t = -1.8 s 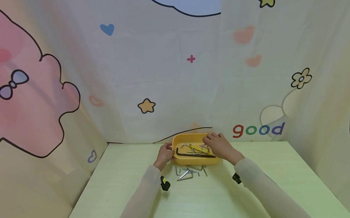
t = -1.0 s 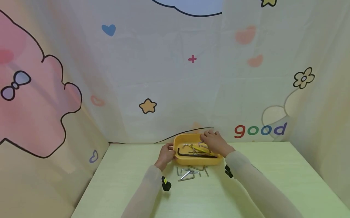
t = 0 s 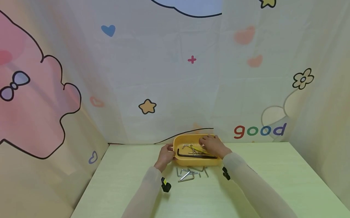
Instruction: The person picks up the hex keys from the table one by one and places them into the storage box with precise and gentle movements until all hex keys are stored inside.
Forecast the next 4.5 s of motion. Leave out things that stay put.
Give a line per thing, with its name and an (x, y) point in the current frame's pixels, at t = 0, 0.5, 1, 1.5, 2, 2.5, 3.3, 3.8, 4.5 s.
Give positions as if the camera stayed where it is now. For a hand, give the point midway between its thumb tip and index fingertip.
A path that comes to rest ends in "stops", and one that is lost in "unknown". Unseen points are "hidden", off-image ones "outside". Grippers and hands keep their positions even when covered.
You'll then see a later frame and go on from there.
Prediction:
left hand: (176, 146) (176, 146) (176, 147) (177, 147) (176, 146) (176, 147) (176, 146) (179, 145) (188, 164)
right hand: (202, 145) (202, 145) (206, 144) (215, 144) (219, 145) stops

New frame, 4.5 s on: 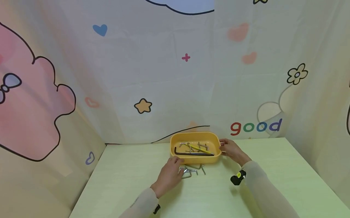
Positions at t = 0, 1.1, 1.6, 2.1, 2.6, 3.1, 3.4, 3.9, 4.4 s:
shiny silver hex key: hidden (186, 171) hidden hidden hidden hidden hidden (186, 159) (189, 151)
left hand: (185, 162) (188, 176) (190, 176) (188, 173) (188, 171) (188, 166) (187, 163) (185, 159) (186, 151)

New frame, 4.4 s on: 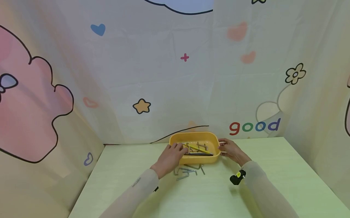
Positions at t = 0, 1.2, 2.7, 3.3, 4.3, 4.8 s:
left hand: (185, 151) (188, 140) (194, 142) (193, 145) (192, 164) (187, 172)

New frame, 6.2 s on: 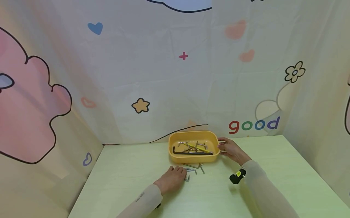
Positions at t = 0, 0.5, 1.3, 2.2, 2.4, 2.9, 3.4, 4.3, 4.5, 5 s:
long silver hex key: (186, 180) (186, 180) hidden (186, 156) (187, 153) (189, 145) (190, 139) (189, 140) (189, 142) (187, 145)
left hand: (184, 173) (183, 173) (182, 166) (183, 153) (184, 150) (186, 143) (188, 138) (188, 140) (187, 141) (189, 139)

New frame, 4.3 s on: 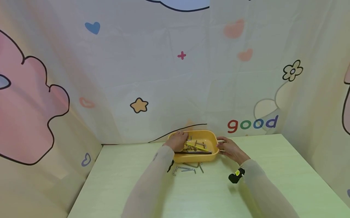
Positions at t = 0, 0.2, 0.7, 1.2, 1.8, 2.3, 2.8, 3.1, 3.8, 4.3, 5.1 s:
long silver hex key: (188, 140) (188, 142) (186, 144) (183, 145) stops
thin silver hex key: (188, 170) (188, 170) (188, 170) (188, 170) (188, 170) (188, 170) (188, 170) (188, 170) (193, 170) (193, 171) (191, 178)
left hand: (186, 140) (186, 141) (188, 139) (186, 137) (186, 143) (189, 149) (193, 160) (194, 165) (192, 167) (191, 168) (190, 170)

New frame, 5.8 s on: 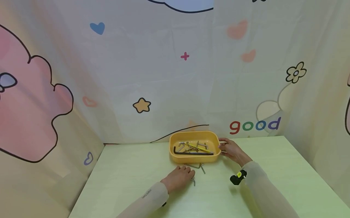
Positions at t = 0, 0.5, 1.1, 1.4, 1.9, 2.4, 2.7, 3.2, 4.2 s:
thin silver hex key: (193, 180) (192, 178) (191, 172) (190, 167) (189, 163) (187, 159) (188, 156) (190, 147) (190, 144)
left hand: (192, 172) (191, 171) (189, 165) (187, 162) (185, 160) (185, 156) (185, 153) (186, 147) (189, 141)

